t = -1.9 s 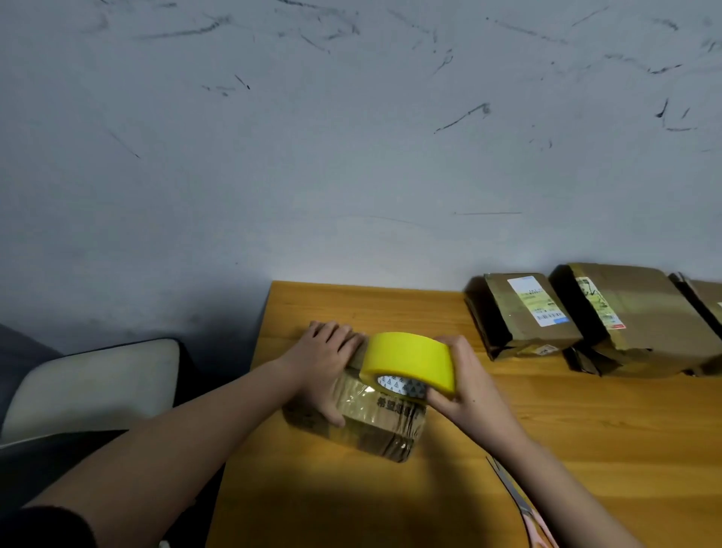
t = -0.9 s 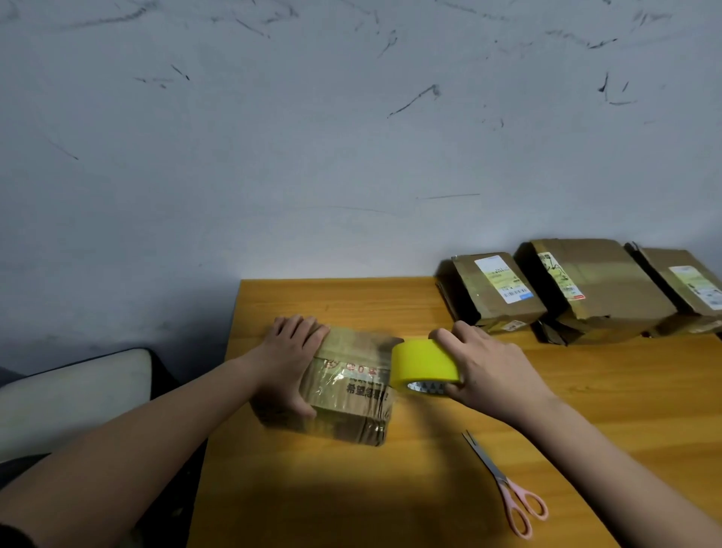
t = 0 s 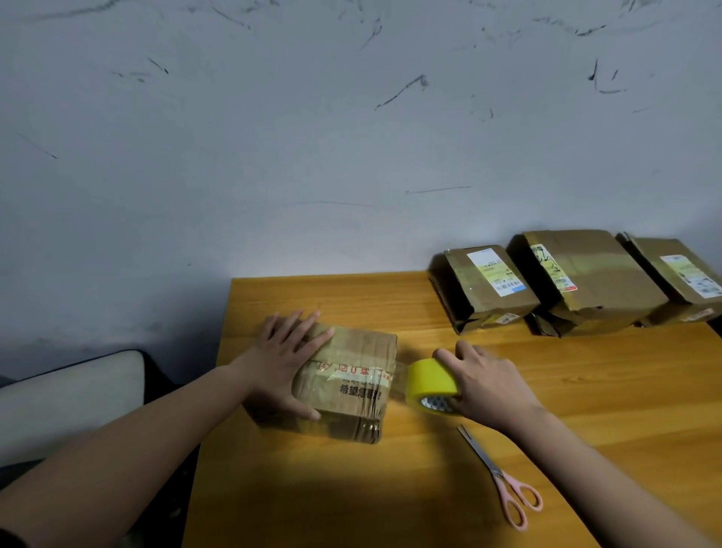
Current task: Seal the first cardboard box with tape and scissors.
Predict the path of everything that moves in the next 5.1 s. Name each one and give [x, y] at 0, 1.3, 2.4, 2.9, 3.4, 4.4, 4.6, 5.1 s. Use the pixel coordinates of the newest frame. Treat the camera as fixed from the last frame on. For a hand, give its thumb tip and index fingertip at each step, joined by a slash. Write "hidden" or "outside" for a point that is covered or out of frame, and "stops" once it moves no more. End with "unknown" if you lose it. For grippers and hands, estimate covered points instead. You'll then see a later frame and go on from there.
taped cardboard box with black print: [325, 382] [324, 353] [333, 347] [341, 345] [339, 345] [339, 350] [339, 352] [346, 355]
yellow roll of packing tape: [435, 386] [399, 423] [387, 444] [356, 452] [356, 457] [356, 468] stops
left hand: [320, 415]/[331, 324] [397, 367]/[377, 338] [385, 379]/[381, 324] [365, 394]/[383, 344] [362, 391]/[385, 340] [359, 390]/[386, 340] [359, 387]/[386, 338] [480, 453]/[480, 424]
right hand: [437, 388]/[432, 348] [400, 420]/[414, 398] [390, 416]/[399, 414] [354, 426]/[352, 440] [359, 432]/[348, 449] [351, 437]/[348, 445] [383, 452]/[379, 467] [499, 479]/[502, 460]

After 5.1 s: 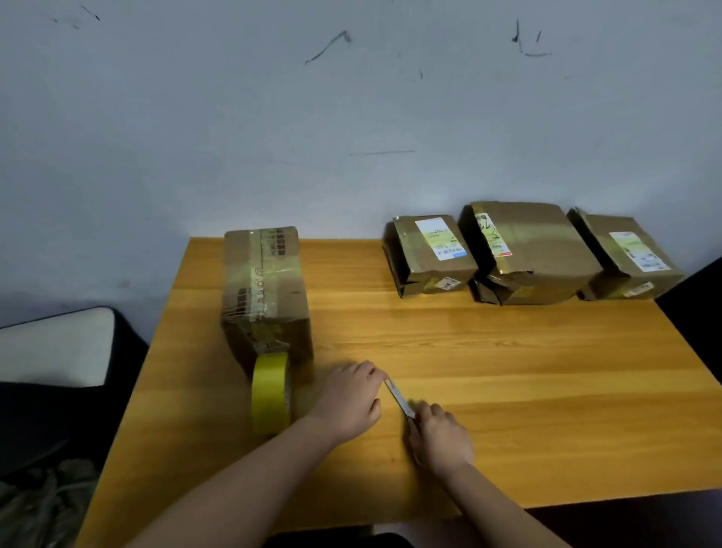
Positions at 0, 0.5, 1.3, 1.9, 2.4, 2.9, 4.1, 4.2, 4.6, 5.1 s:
yellow roll of packing tape: [271, 394] [271, 394] [274, 397] [287, 399] [283, 400] [274, 415] [257, 444] stops
pink-handled scissors: [412, 417] [425, 414] [364, 372] [312, 352] [306, 346] [311, 363] [308, 418] stops
left hand: [381, 389]/[388, 366] [372, 395]/[372, 371] [264, 360]/[243, 371] [278, 374]/[280, 385] [275, 379]/[284, 386] [267, 401]/[273, 402] [263, 333]/[258, 291] [267, 332]/[262, 291] [264, 351]/[264, 289] [284, 343]/[269, 287]
right hand: [408, 420]/[417, 405] [428, 415]/[449, 406] [379, 393]/[391, 385] [319, 368]/[335, 350] [320, 358]/[331, 345] [321, 379]/[333, 362] [264, 325]/[272, 292] [267, 325]/[274, 293] [274, 335]/[273, 291] [303, 335]/[278, 293]

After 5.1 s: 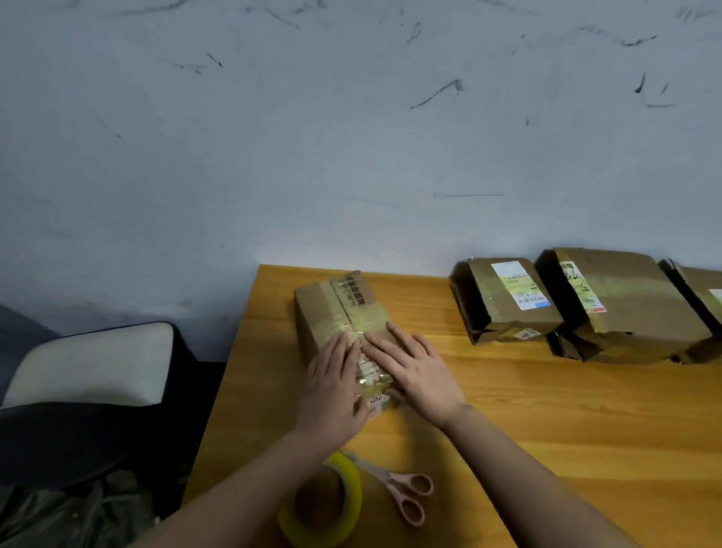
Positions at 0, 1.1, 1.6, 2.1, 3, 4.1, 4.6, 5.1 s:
taped cardboard box with black print: [349, 337] [353, 365] [357, 371] [359, 369] [366, 366] [366, 383] stops
yellow roll of packing tape: [320, 503] [320, 503] [320, 503] [320, 503] [320, 503] [355, 434] [363, 410] [374, 388]
left hand: [371, 398]/[358, 336] [408, 330]/[399, 303] [331, 313]/[316, 316] [328, 313]/[340, 334] [323, 345]/[293, 324] [374, 502]/[351, 435] [393, 467]/[382, 420] [384, 391]/[402, 386]
right hand: [387, 389]/[365, 342] [418, 330]/[436, 321] [386, 321]/[394, 323] [401, 322]/[414, 312] [396, 349]/[433, 336] [372, 494]/[378, 398] [388, 436]/[391, 409] [383, 429]/[400, 351]

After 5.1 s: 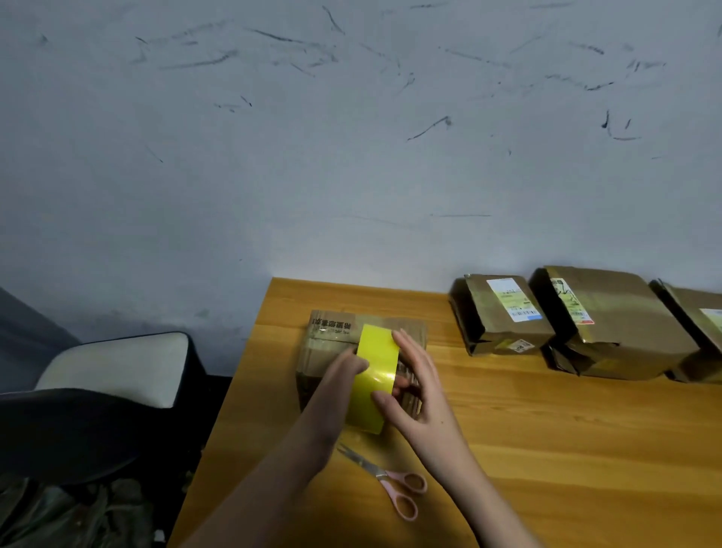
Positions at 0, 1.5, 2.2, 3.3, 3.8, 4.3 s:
yellow roll of packing tape: [371, 379] [367, 350] [374, 351] [376, 349] [367, 344] [370, 346]
left hand: [373, 357]/[392, 364] [362, 337]/[371, 337] [357, 332]/[380, 339] [366, 337]/[387, 333] [372, 335]/[380, 345] [365, 331]/[375, 339]
right hand: [372, 392]/[388, 329] [385, 367]/[390, 355] [381, 357]/[388, 333] [394, 347]/[398, 319] [402, 339]/[404, 340] [393, 341]/[405, 313]

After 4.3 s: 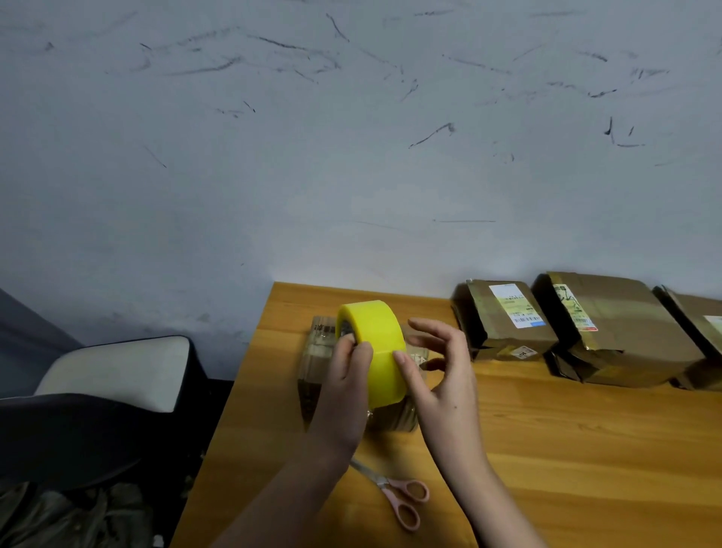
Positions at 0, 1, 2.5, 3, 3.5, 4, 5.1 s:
yellow roll of packing tape: [372, 354] [372, 356] [372, 367] [367, 385] [373, 372] [353, 379] [365, 424]
left hand: [368, 339]/[378, 348] [399, 370]/[391, 339] [409, 370]/[385, 356] [388, 338]/[393, 366] [398, 360]/[382, 358] [371, 334]/[379, 362] [375, 392]/[377, 401]
right hand: [396, 350]/[408, 322] [398, 346]/[401, 341] [404, 321]/[419, 317] [396, 296]/[420, 301] [404, 284]/[431, 276] [393, 255]/[433, 249] [382, 298]/[397, 285]

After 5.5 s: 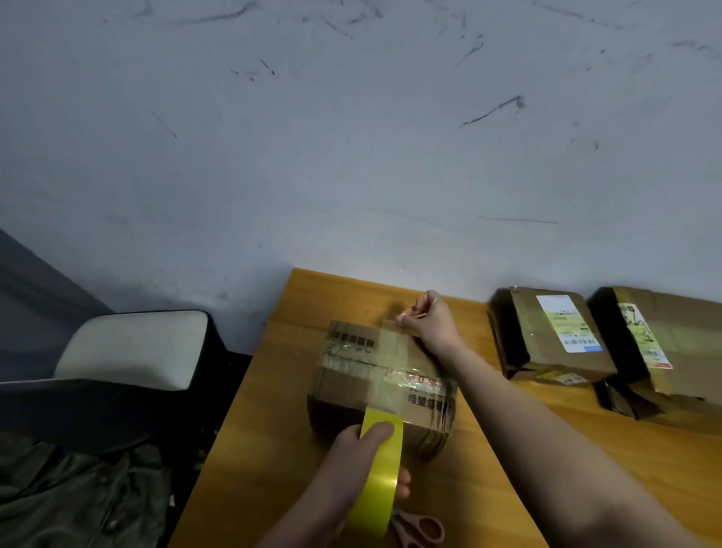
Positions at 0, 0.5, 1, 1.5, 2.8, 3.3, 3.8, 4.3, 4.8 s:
taped cardboard box with black print: [384, 388] [385, 387] [387, 377] [389, 376] [388, 370] [380, 380] [372, 400] [368, 397] [375, 390]
yellow roll of packing tape: [376, 472] [373, 470] [370, 456] [370, 451] [362, 464] [354, 367] [371, 361] [307, 390] [290, 406]
left hand: [391, 423]/[395, 442] [387, 427]/[389, 442] [387, 414]/[390, 429] [388, 419]/[389, 424] [385, 423]/[380, 444] [377, 343]/[360, 353] [399, 327]/[375, 339] [343, 349]/[311, 362] [315, 372]/[292, 383]
right hand: [403, 322]/[419, 308] [406, 339]/[405, 342] [371, 336]/[388, 314] [366, 366]/[375, 317] [373, 414]/[382, 352] [385, 343]/[400, 330] [379, 398]/[391, 359] [373, 408]/[394, 348] [322, 409]/[351, 365]

